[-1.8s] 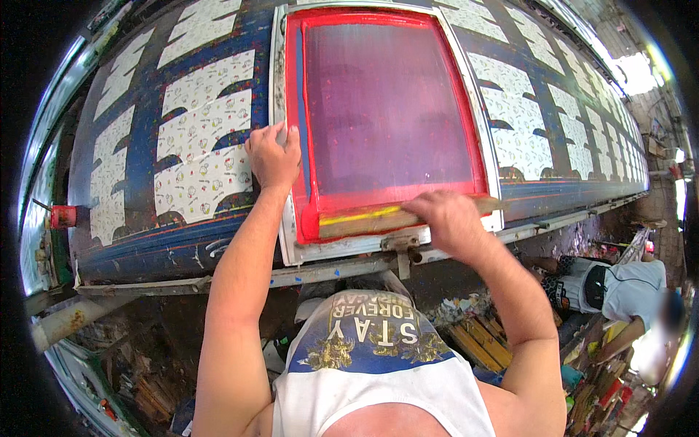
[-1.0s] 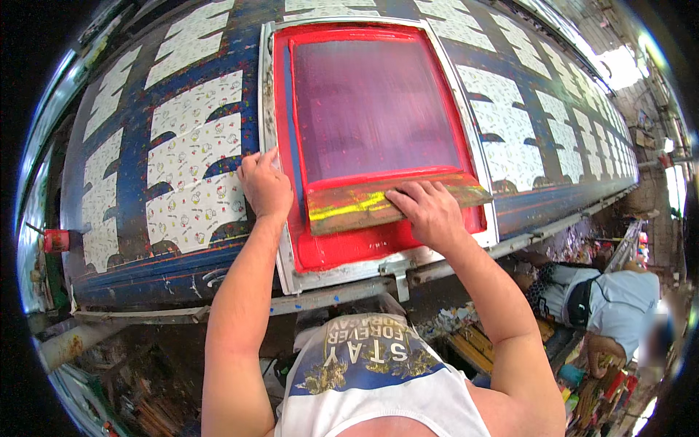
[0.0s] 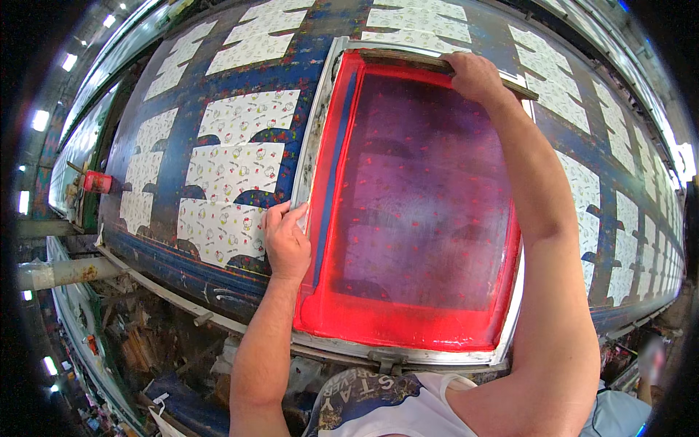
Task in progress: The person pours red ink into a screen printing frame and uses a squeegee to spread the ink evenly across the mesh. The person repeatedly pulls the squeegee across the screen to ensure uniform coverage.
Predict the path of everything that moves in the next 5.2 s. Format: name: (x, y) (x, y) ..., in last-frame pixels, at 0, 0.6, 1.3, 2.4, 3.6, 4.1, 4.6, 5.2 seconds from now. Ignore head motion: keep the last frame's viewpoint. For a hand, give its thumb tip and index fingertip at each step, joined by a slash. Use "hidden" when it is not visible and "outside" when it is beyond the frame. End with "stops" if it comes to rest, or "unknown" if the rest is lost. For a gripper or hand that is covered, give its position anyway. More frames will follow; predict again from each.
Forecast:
screen printing frame with red ink: (421, 197) (423, 210) (427, 214) (430, 212) (550, 230) (565, 235) (569, 237) (573, 250)
paint-stained wooden squeegee: (446, 68) (448, 145) (412, 339) (402, 338) (521, 339) (534, 339) (539, 338) (547, 342)
left hand: (293, 221)/(301, 205) (293, 217)/(303, 204) (313, 197)/(306, 181) (293, 206)/(287, 185) (445, 224)/(440, 219) (480, 239)/(479, 234) (489, 240)/(489, 238) (485, 245)/(480, 226)
right hand: (459, 73)/(441, 58) (459, 148)/(446, 137) (421, 344)/(409, 327) (499, 301)/(519, 284) (580, 298)/(585, 292) (589, 301)/(594, 294) (590, 299)/(596, 294) (595, 313)/(602, 304)

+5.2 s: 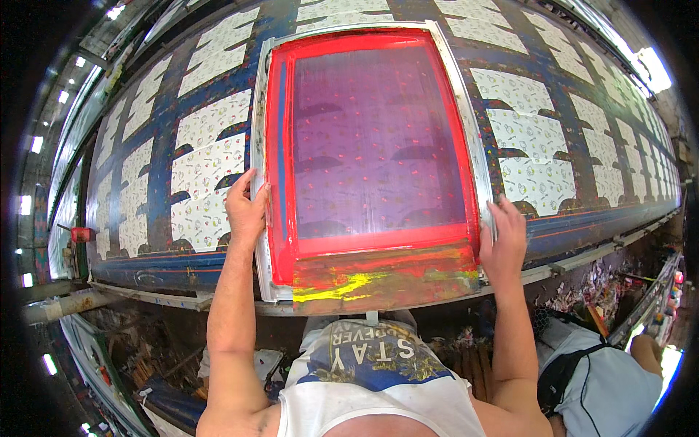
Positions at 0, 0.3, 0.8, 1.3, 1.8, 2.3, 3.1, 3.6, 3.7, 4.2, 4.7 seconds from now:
screen printing frame with red ink: (371, 153) (370, 153) (367, 150) (361, 154) (366, 146) (361, 140) (365, 145) (367, 153) (368, 153) (373, 148) (373, 153)
paint-stained wooden squeegee: (387, 280) (384, 280) (382, 271) (382, 274) (373, 149) (362, 48) (369, 85) (383, 238) (385, 260) (385, 281) (379, 274)
left hand: (268, 188)/(255, 174) (269, 201)/(257, 184) (276, 198)/(266, 180) (281, 193)/(273, 176) (275, 199)/(271, 181) (271, 203)/(266, 188) (271, 202)/(267, 185) (274, 188)/(268, 174) (277, 187)/(268, 173) (270, 188)/(261, 173) (261, 195)/(252, 180)
right hand: (483, 228)/(485, 210) (418, 307)/(409, 290) (398, 281)/(381, 265) (403, 285)/(380, 264) (384, 153)/(367, 140) (366, 50)/(355, 45) (377, 89)/(372, 85) (399, 244)/(381, 229) (401, 266)/(381, 250) (405, 302)/(384, 281) (481, 232)/(487, 205)

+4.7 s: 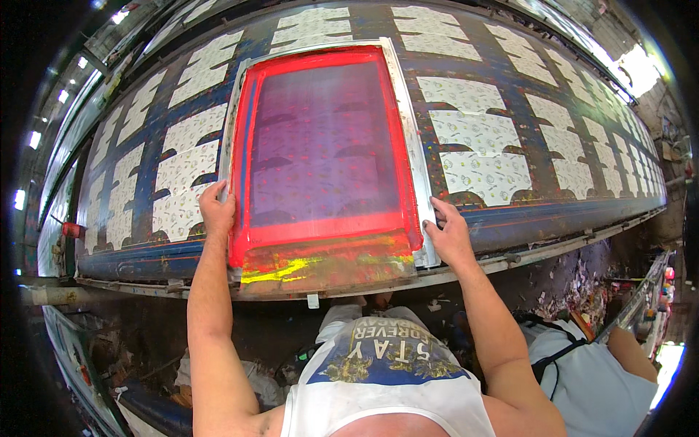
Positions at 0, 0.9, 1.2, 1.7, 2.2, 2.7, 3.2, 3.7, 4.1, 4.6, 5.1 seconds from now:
screen printing frame with red ink: (321, 155) (333, 147) (378, 137) (457, 131) (469, 137) (475, 138) (473, 140) (476, 144) (475, 146) (474, 142) (467, 140)
paint-stained wooden squeegee: (328, 265) (336, 267) (390, 255) (476, 246) (489, 246) (494, 243) (502, 237) (508, 224) (511, 237) (506, 216) (469, 92)
left hand: (230, 195)/(223, 181) (230, 197)/(225, 191) (264, 186)/(257, 180) (371, 172)/(368, 169) (392, 174)/(389, 171) (401, 174)/(400, 171) (402, 177)/(399, 166) (406, 169)/(403, 159) (398, 170)/(393, 135) (395, 176)/(389, 140) (390, 181)/(388, 141)
right hand: (425, 224)/(431, 199) (432, 210)/(435, 191) (477, 192)/(476, 179) (540, 200)/(537, 190) (549, 203)/(546, 192) (552, 206)/(550, 192) (523, 255)/(516, 242) (523, 229)/(508, 216) (522, 245)/(509, 230) (511, 221)/(501, 207) (475, 96)/(463, 87)

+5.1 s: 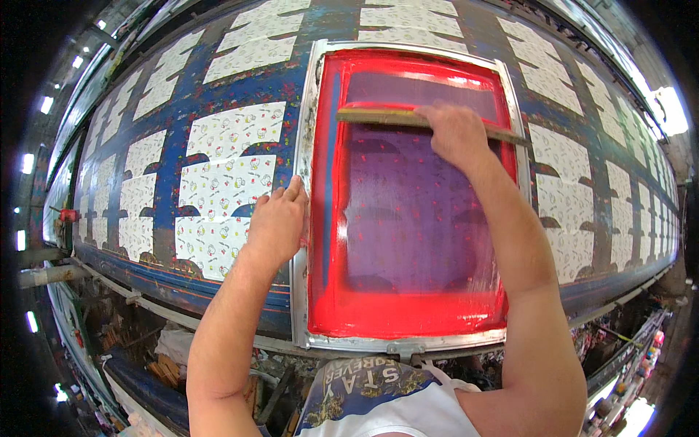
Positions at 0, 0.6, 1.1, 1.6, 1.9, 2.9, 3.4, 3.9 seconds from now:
screen printing frame with red ink: (413, 191) (409, 183) (412, 192) (418, 209) (419, 208) (428, 198) (428, 199) (499, 193)
paint-stained wooden squeegee: (431, 121) (425, 56) (439, 150) (426, 300) (422, 316) (404, 322) (409, 326) (467, 313)
left hand: (296, 241)/(299, 192) (299, 221)/(300, 192) (298, 225)/(297, 196) (302, 227)/(305, 193) (300, 227)/(305, 194) (294, 216)/(284, 197) (295, 218)/(288, 202) (354, 193)/(347, 176)
right hand: (439, 128)/(423, 113) (436, 65)/(424, 56) (444, 157)/(421, 145) (433, 318)/(417, 303) (428, 343)/(409, 323) (508, 273)/(516, 251) (515, 272)/(518, 255) (562, 261)/(561, 246)

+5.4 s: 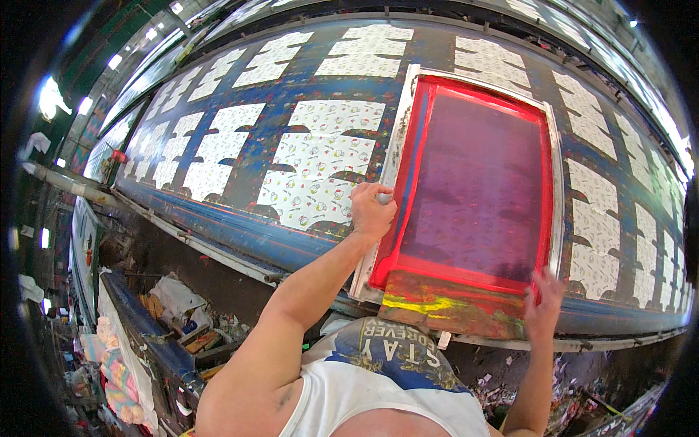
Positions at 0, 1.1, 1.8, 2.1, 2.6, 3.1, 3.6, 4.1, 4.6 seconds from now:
paint-stained wooden squeegee: (453, 308) (474, 297) (484, 232) (492, 140) (494, 97) (490, 125) (482, 244) (464, 308) (455, 311)
left hand: (391, 200)/(387, 193) (397, 205)/(397, 184) (390, 205)/(392, 189) (388, 204)/(389, 188) (384, 209)/(387, 191) (385, 204)/(388, 189) (390, 196)/(390, 183) (394, 201)/(391, 180) (378, 197)/(378, 178)
right hand: (529, 296)/(535, 281) (491, 309)/(476, 288) (494, 242)/(482, 222) (497, 141)/(488, 130) (501, 99)/(492, 91) (499, 126)/(490, 119) (491, 248)/(478, 236) (471, 322)/(461, 298) (500, 325)/(501, 305)

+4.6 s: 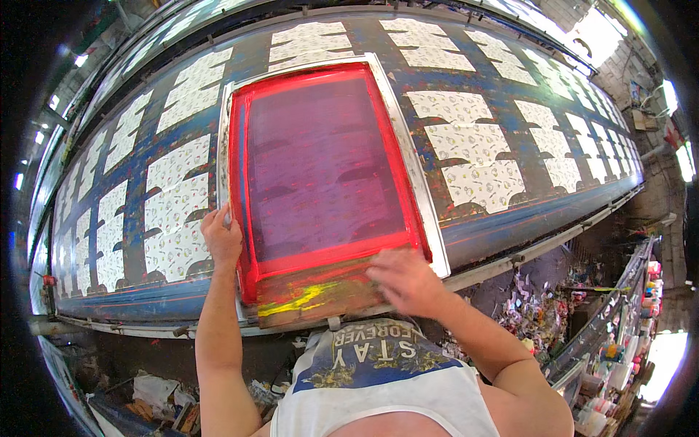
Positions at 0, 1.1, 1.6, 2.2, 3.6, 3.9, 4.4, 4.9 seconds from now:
screen printing frame with red ink: (322, 175) (329, 168) (409, 144) (470, 149) (468, 156) (469, 150) (475, 156) (469, 149)
paint-stained wooden squeegee: (341, 292) (343, 290) (425, 255) (491, 246) (504, 239) (511, 229) (513, 236) (489, 162)
left hand: (232, 220)/(225, 203) (225, 220)/(222, 216) (290, 182)/(287, 178) (388, 181)/(385, 179) (405, 183)/(404, 176) (411, 181)/(404, 165) (413, 176)/(406, 164) (406, 180)/(399, 165)
right hand: (387, 286)/(373, 268) (434, 224)/(432, 209) (498, 196)/(494, 186) (540, 194)/(536, 186) (528, 251)/(523, 239) (526, 233)/(517, 222) (524, 242)/(513, 228) (497, 166)/(484, 155)

